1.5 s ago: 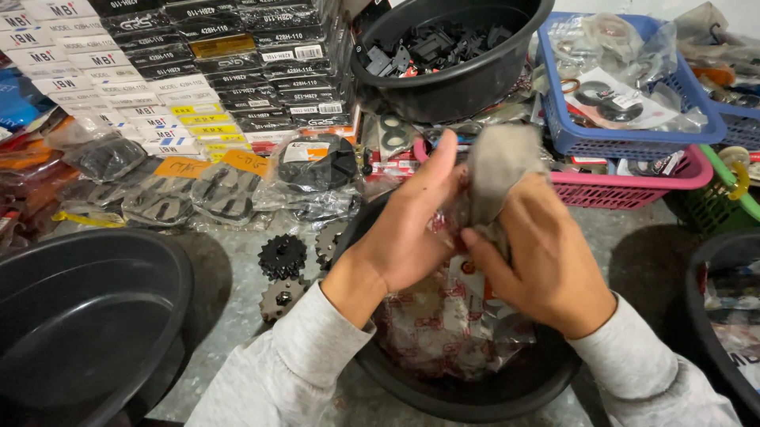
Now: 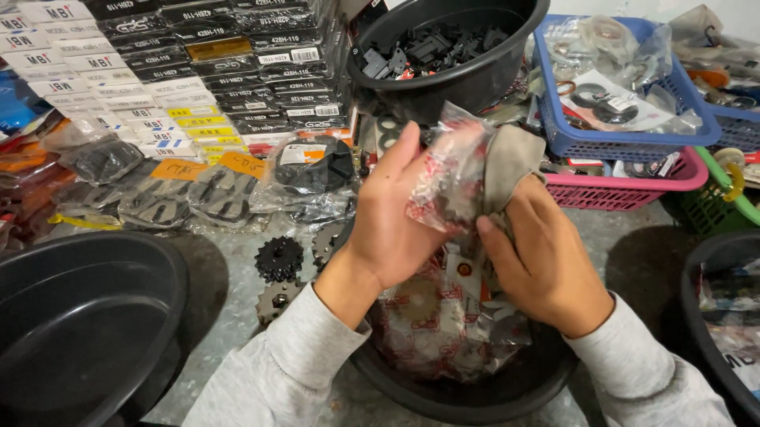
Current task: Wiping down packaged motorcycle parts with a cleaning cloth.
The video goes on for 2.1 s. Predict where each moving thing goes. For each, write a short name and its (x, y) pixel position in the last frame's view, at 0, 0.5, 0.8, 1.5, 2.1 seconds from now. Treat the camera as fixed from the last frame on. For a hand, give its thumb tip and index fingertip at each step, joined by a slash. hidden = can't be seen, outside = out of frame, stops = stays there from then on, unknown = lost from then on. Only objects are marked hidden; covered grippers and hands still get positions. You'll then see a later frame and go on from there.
gray cleaning cloth: (511, 164) (456, 194) (456, 195) (510, 164) (506, 171)
sprocket in clear red-printed plastic packet: (451, 174) (427, 151) (450, 147) (460, 168) (460, 184)
left hand: (410, 124)/(492, 124) (370, 123)/(444, 110) (394, 123)/(465, 123) (433, 131)/(504, 130) (448, 145)/(502, 145)
right hand: (486, 229)/(487, 210) (463, 267)/(462, 257) (467, 266)/(460, 255) (478, 226)/(491, 212) (483, 230)/(493, 224)

